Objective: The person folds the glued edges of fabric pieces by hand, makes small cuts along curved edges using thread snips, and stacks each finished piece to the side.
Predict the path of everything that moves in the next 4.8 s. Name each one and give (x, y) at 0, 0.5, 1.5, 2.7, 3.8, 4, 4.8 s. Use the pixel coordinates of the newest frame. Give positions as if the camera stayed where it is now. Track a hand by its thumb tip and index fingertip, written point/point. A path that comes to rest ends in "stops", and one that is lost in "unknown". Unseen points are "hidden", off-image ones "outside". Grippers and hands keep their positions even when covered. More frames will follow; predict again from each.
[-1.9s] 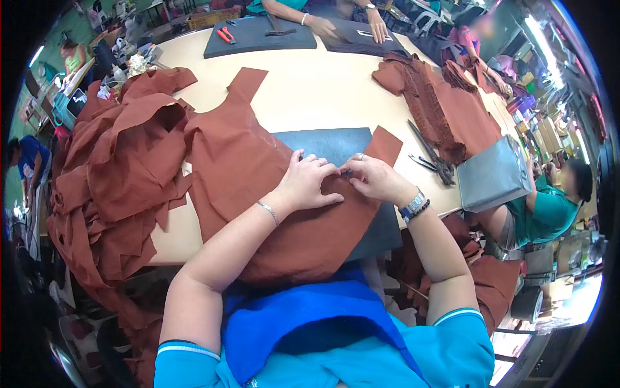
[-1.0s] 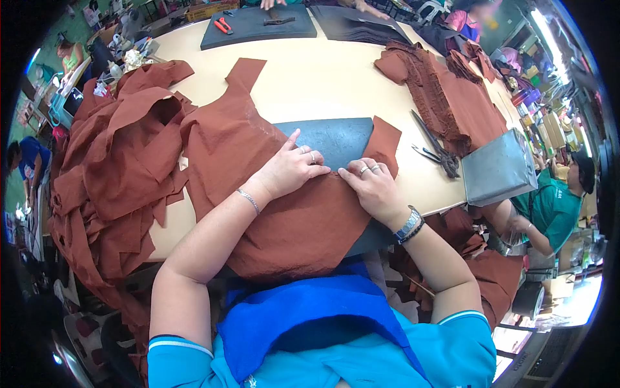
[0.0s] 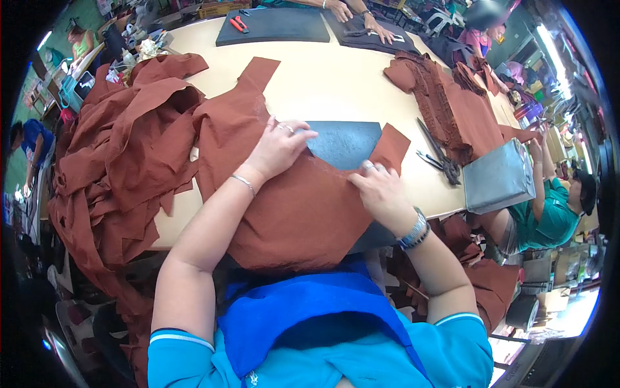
rust-brown fabric panel: (288, 196) (340, 208) (335, 218) (308, 230) (311, 229) (314, 228) (299, 217)
left hand: (303, 144)/(311, 139) (315, 226)/(325, 184) (315, 184)/(317, 180) (284, 212)/(289, 205) (244, 207)/(248, 207) (243, 206)/(249, 205) (234, 237)/(199, 216)
right hand: (357, 188)/(352, 173) (390, 124)/(389, 114) (355, 167)/(347, 155) (303, 235)/(300, 195) (285, 248)/(277, 206) (279, 247)/(269, 206) (286, 228)/(287, 189)

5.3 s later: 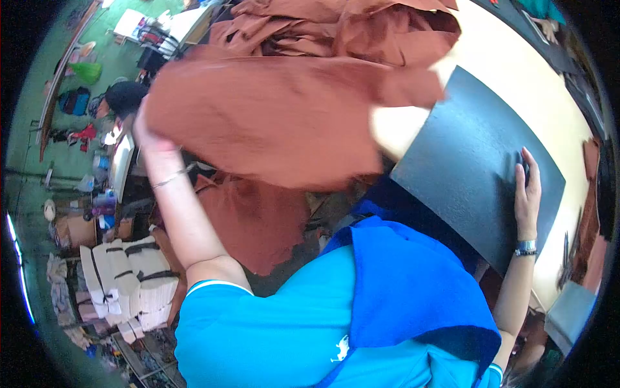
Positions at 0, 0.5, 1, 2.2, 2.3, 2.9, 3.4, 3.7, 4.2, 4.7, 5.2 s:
rust-brown fabric panel: (276, 118) (133, 200) (239, 211) (323, 191) stops
rust-brown fabric panel: (392, 34) (392, 34) (392, 34) (493, 64) (525, 114) (550, 122) (545, 234) (540, 167) (522, 152) (520, 143) (530, 149)
black thread snips: (567, 251) (567, 251) (567, 251) (567, 251) (567, 251) (567, 251) (567, 251) (567, 251) (564, 249) (553, 229) (515, 212)
left hand: (147, 97)/(160, 84) (78, 175)/(78, 180) (267, 177)/(261, 174) (526, 84)/(531, 76) (531, 199)/(544, 159) (480, 66)/(494, 63) (500, 285)/(501, 272) (483, 292)/(508, 273) (512, 165)/(523, 130) (457, 133)/(450, 104) (488, 181)/(491, 149)
right hand: (519, 166)/(524, 149) (513, 168)/(518, 152) (509, 172)/(518, 156) (517, 168)/(557, 153) (522, 165)/(568, 162) (590, 196)/(600, 183) unknown

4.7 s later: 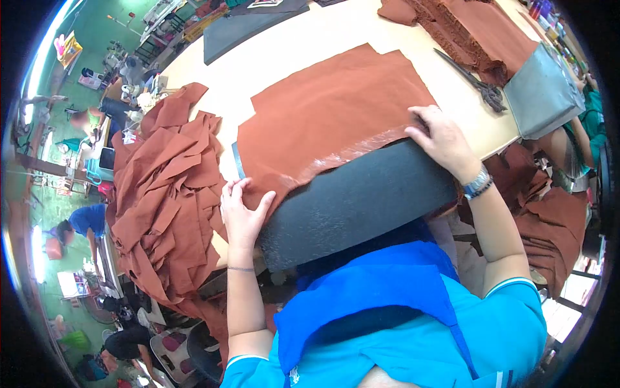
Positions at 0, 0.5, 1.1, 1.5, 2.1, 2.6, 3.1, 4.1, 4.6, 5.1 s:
rust-brown fabric panel: (325, 116) (329, 112) (330, 98) (331, 97) (334, 99) (331, 99) (334, 101) (299, 98) (295, 99) (291, 100)
black thread snips: (418, 122) (355, 185) (341, 186) (333, 164) (332, 162) (331, 164) (329, 166) (363, 136) (338, 131) (338, 131)
left hand: (270, 194)/(248, 183) (313, 200)/(295, 174) (307, 162)/(320, 153) (303, 163)/(305, 152) (305, 163)/(306, 151) (305, 163)/(306, 154) (302, 165)/(303, 154) (310, 130)/(307, 130) (302, 128)/(301, 127) (303, 128)/(302, 128)
right hand: (411, 129)/(413, 109) (344, 199)/(342, 194) (337, 191)/(335, 191) (331, 149)/(321, 166) (330, 142)/(323, 163) (332, 146)/(328, 167) (328, 152)/(328, 171) (362, 118)/(349, 133) (339, 115)/(327, 130) (340, 116)/(330, 129)

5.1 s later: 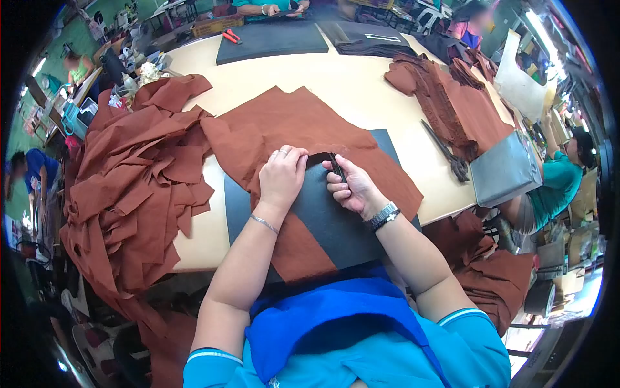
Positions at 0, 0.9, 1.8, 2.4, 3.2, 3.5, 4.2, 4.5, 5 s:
rust-brown fabric panel: (298, 128) (297, 129) (275, 182) (293, 221) (312, 219) (312, 220) (304, 215) stops
black thread snips: (337, 168) (338, 170) (430, 161) stops
left hand: (306, 156)/(303, 156) (304, 158)/(295, 150) (278, 182)/(268, 146) (304, 233)/(297, 176) (349, 189)/(350, 186) (335, 184)/(343, 186) (321, 175)/(328, 177) (319, 172)/(327, 172) (288, 184)/(288, 164)
right hand: (338, 155)/(326, 164) (339, 155)/(328, 165) (358, 217)/(366, 195) (407, 208)/(414, 189) (376, 190)/(373, 185) (380, 199)/(372, 192) (362, 204)/(355, 187) (354, 198)/(345, 181) (385, 215)/(385, 209)

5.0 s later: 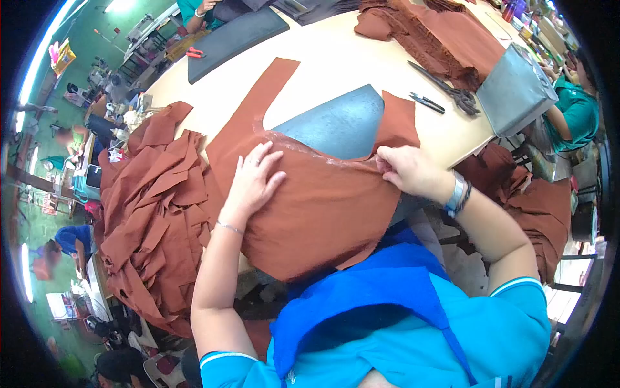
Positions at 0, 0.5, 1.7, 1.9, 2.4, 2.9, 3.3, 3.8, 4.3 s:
rust-brown fabric panel: (305, 204) (347, 184) (362, 188) (362, 188) (360, 195) (357, 197) (357, 195) (352, 205) (245, 246)
left hand: (282, 175)/(277, 154) (373, 233)/(353, 186) (315, 181)/(315, 173) (302, 201)/(304, 194) (283, 213)/(286, 206) (268, 218)/(275, 214) (268, 221)/(268, 213) (271, 253)/(240, 248) (164, 282)/(167, 269)
right hand: (388, 177)/(386, 170) (349, 123)/(339, 109) (327, 196)/(320, 162) (327, 207)/(318, 171) (321, 233)/(308, 189) (312, 243)/(296, 202) (303, 249)/(287, 205) (339, 220)/(330, 173) (283, 191)/(272, 157)

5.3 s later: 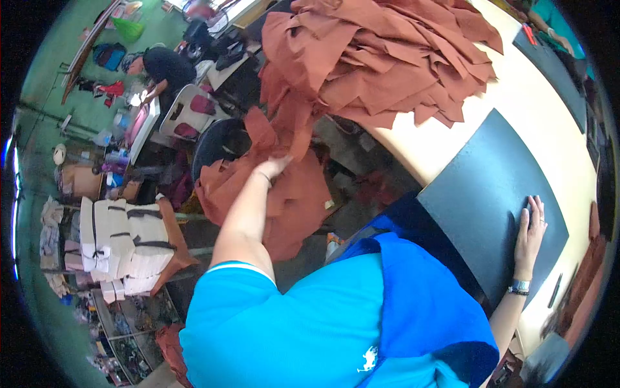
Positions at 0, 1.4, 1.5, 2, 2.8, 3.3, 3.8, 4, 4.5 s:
rust-brown fabric panel: (266, 194) (320, 179) (320, 179) hidden hidden hidden hidden hidden hidden
rust-brown fabric panel: hidden (536, 199) (532, 204) (554, 286) (539, 209) (548, 252) (541, 224) (530, 266) (526, 244)
left hand: (291, 158)/(268, 155) (524, 220)/(548, 183) (502, 195)/(514, 169) (546, 130)/(535, 146) (488, 219)/(494, 215) (494, 180)/(494, 188) (496, 187)/(497, 190) (472, 305)/(484, 292) (552, 242)/(561, 233)
right hand: (525, 211)/(530, 198) (554, 255)/(552, 250) (554, 273)/(550, 269) unknown

